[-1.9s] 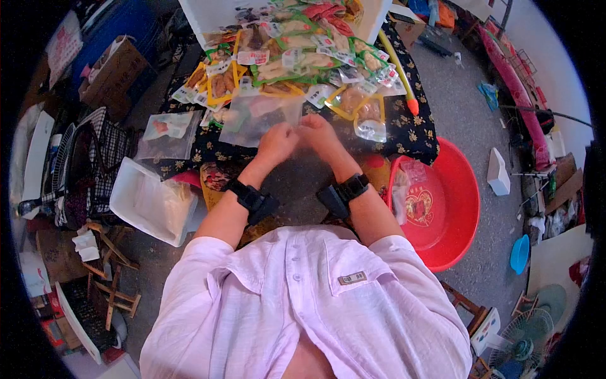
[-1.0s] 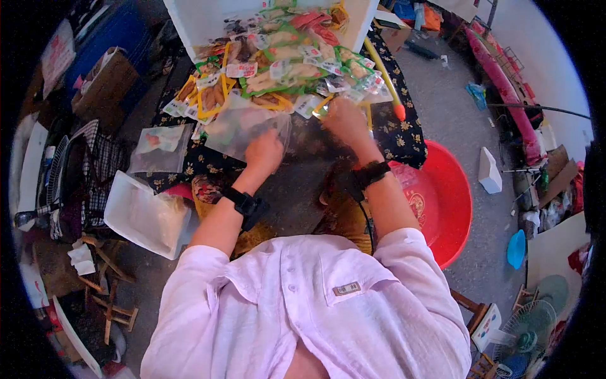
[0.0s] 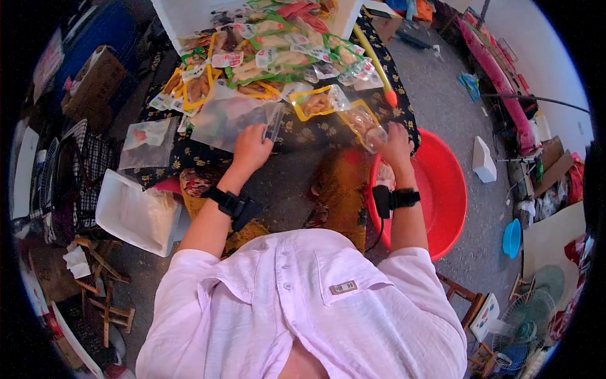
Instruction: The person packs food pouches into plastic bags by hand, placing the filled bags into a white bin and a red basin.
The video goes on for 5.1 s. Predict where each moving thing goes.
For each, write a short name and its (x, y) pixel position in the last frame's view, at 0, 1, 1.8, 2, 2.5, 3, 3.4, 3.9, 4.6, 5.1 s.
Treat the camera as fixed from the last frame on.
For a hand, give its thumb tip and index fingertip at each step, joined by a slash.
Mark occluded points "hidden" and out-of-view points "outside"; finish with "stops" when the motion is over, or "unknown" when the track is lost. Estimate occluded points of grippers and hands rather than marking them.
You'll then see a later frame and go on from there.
clear plastic zip bag: (237, 120) (239, 124) (246, 122) (249, 123) (247, 122) (248, 123) (248, 124) (247, 124) (250, 122) (245, 122)
yellow-edged food pouch: (364, 125) (304, 140) (284, 136) (281, 134) (253, 116) (253, 117) (253, 117) (250, 117) (248, 116) hidden
yellow-edged food pouch: (318, 102) (318, 102) (318, 102) (318, 102) (318, 102) (317, 98) (318, 144) (299, 147) (258, 120) (252, 119)
left hand: (266, 139)/(264, 129) (274, 137)/(272, 130) (277, 140)/(278, 135) (281, 143)/(280, 135) (276, 140)/(275, 132) (276, 143)/(274, 135) (276, 138)/(273, 137) (277, 141)/(275, 139) (281, 143)/(278, 138) (277, 145)/(273, 143)
right hand: (371, 139)/(387, 126) (322, 139)/(324, 137) (306, 145)/(300, 141) (305, 143)/(301, 142) (294, 127)/(290, 123) (327, 110)/(325, 104) (322, 130)/(323, 129) (296, 132)/(298, 132) (288, 130)/(286, 134) (286, 98)/(293, 88)

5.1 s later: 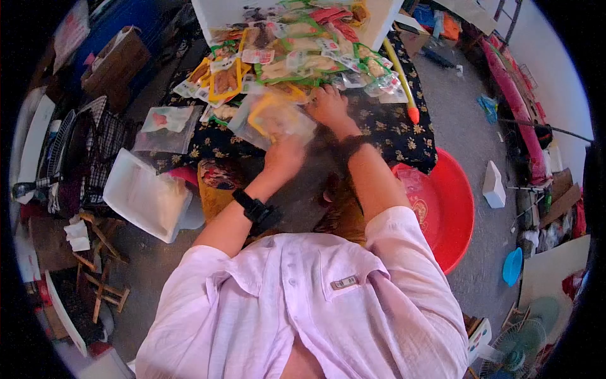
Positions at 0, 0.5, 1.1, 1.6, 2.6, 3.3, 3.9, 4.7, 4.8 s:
clear plastic zip bag: (271, 120) (274, 123) (278, 122) (277, 123) (278, 122) (282, 124) (304, 159) (432, 208) (431, 211)
yellow-edged food pouch: (303, 94) (333, 102) (339, 155) (360, 144) (302, 131) (284, 121) (306, 162) (434, 213) (434, 216)
left hand: (299, 147)/(295, 145) (303, 149)/(298, 146) (322, 148)/(324, 139) (312, 149)/(306, 133) (307, 154)/(304, 151) (296, 170)/(301, 156) (286, 135)/(293, 133) (274, 178)/(276, 176) (267, 184)/(266, 180)
right hand: (313, 102)/(320, 93) (351, 109)/(353, 109) (365, 143)/(363, 135) (373, 158)/(373, 146) (320, 146)/(317, 135) (313, 152)/(308, 152) (344, 153)/(351, 123) (445, 219)/(443, 218) (436, 221)/(434, 221)

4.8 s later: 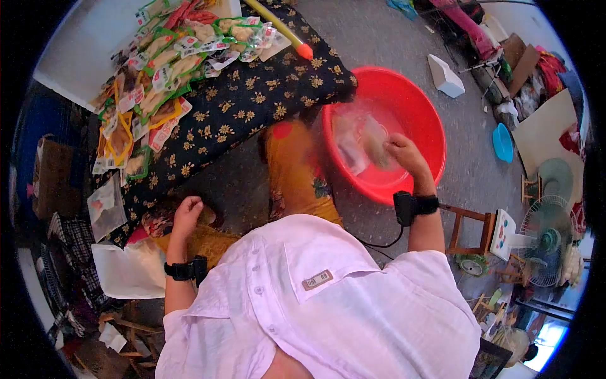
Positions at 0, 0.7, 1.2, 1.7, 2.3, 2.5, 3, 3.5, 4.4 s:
clear plastic zip bag: (372, 139) (379, 107) (360, 110) stops
clear plastic zip bag: hidden hidden hidden (143, 263) (138, 273) (126, 267) (165, 192) (166, 157) (164, 159)
left hand: (201, 204)/(200, 200) (180, 207)/(182, 203) (150, 257)/(151, 255) (155, 269)/(152, 271) (134, 276)/(137, 273) (119, 269)/(125, 253) (138, 208)/(150, 199) (138, 180)/(128, 173) (193, 144)/(191, 145)
right hand: (385, 146)/(383, 146) (380, 100)/(381, 101) (327, 126)/(327, 124) (310, 122)/(309, 121) (289, 121)/(289, 118) (214, 162)/(211, 156) (195, 156)/(195, 155) (191, 134)/(194, 135) (194, 134)/(192, 134)

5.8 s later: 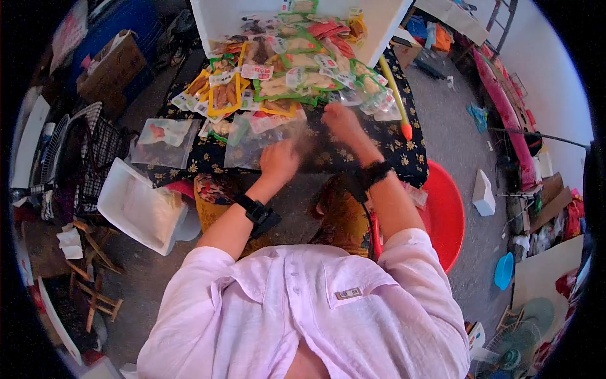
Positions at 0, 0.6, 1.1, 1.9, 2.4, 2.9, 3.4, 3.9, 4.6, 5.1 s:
clear plastic zip bag: (263, 140) (263, 140) (268, 144) (264, 142) (260, 144) (259, 146) (275, 138) (283, 137) (270, 140) (270, 142)
green-edged food pouch: (319, 81) (320, 82) (335, 145) (299, 143) (291, 146) (290, 144) (292, 139) (295, 139) (276, 142) (277, 143)
green-edged food pouch: (280, 84) (280, 84) (280, 84) (280, 84) (280, 84) (280, 84) (280, 84) (280, 84) (281, 87) (290, 92)
left hand: (293, 152)/(289, 148) (297, 155)/(293, 152) (301, 155)/(297, 149) (301, 154)/(300, 150) (293, 161)/(293, 157) (289, 155)/(288, 145) (299, 166)/(299, 156) (308, 165)/(309, 159) (305, 164)/(305, 157) (302, 167)/(300, 164)
right hand: (324, 116)/(325, 112) (317, 80)/(319, 77) (347, 142)/(348, 133) (321, 153)/(315, 151) (307, 163)/(303, 157) (303, 162)/(297, 149) (300, 160)/(297, 150) (319, 146)/(317, 144) (307, 85)/(311, 82) (310, 107)/(312, 100)

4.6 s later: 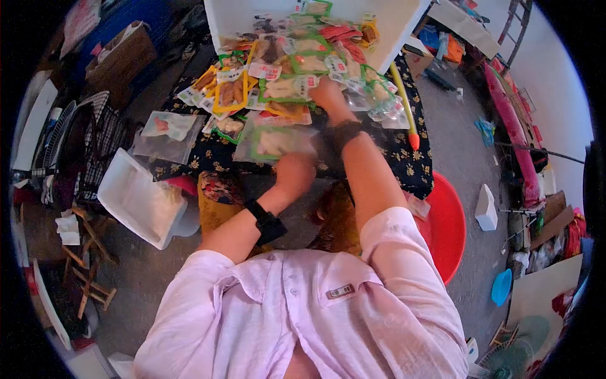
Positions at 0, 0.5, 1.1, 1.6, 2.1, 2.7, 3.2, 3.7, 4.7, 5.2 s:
green-edged food pouch: (280, 143) (281, 144) (282, 146) (280, 147) (270, 151) hidden hidden hidden hidden hidden
green-edged food pouch: (289, 88) (298, 94) (319, 110) (339, 170) (308, 158) (275, 151) (276, 147) (274, 146) (274, 149) (276, 154)
green-edged food pouch: hidden hidden hidden (321, 98) (321, 98) (321, 98) (321, 98) (321, 98) (345, 127) (334, 199)
left hand: (308, 168)/(308, 161) (305, 170)/(303, 168) (306, 171)/(303, 170) (307, 166)/(302, 163) (310, 175)/(306, 174) (303, 172)/(304, 160) (305, 169)/(304, 160) (302, 171)/(301, 164) (303, 173)/(302, 160) (333, 196)/(338, 187)
right hand: (316, 87)/(320, 85) (317, 109)/(319, 103) (341, 118)/(339, 113) (358, 178)/(356, 172) (327, 164)/(324, 162) (303, 168)/(302, 168) (359, 92)/(364, 86) (360, 94)/(361, 94) (358, 144)/(358, 144) (345, 172)/(341, 167)

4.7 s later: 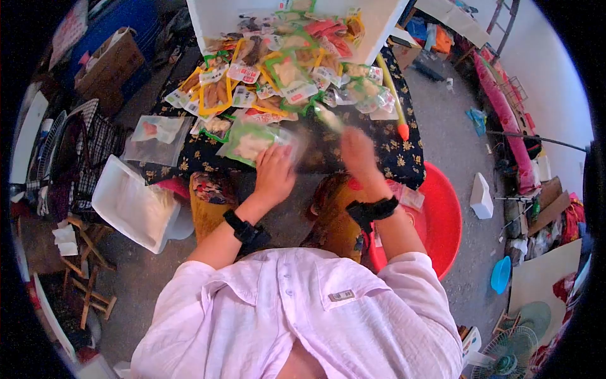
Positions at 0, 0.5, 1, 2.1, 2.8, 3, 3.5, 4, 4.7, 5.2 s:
clear plastic zip bag: (259, 144) (261, 149) (261, 149) (261, 149) (260, 149) (260, 149) (260, 148) (263, 149) (303, 212) (335, 238)
green-edged food pouch: (331, 120) (323, 193) (329, 172) (315, 166) (265, 146) (260, 145) (261, 142) (264, 145) (292, 202) hidden
left hand: (291, 169)/(290, 156) (321, 190)/(326, 181) (325, 178)/(325, 172) (291, 169)/(289, 166) (293, 172)/(291, 166) (292, 173)/(291, 169) (289, 176)/(288, 173) (279, 181)/(285, 169) (277, 180)/(284, 176) (312, 229)/(316, 228)
right hand: (345, 137)/(345, 137) (331, 165)/(327, 160) (344, 185)/(342, 175) (332, 165)/(324, 162) (301, 163)/(300, 167) (301, 154)/(298, 155) (294, 157)/(292, 157) (311, 149)/(311, 144) (331, 204)/(334, 181) (344, 241)/(349, 237)

